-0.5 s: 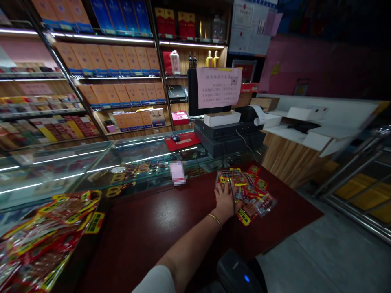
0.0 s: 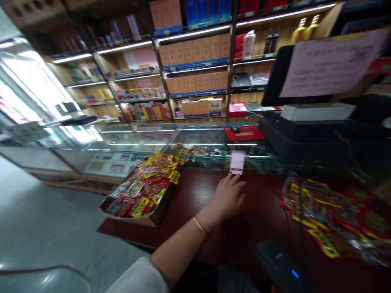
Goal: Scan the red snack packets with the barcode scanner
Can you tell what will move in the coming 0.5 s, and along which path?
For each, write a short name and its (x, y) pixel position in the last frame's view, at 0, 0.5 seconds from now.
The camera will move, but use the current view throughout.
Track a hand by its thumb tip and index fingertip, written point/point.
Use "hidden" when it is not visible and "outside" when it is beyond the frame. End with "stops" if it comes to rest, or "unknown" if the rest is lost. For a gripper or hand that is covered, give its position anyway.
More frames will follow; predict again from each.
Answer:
left hand: (241, 196)/(244, 184) (136, 193)/(130, 192)

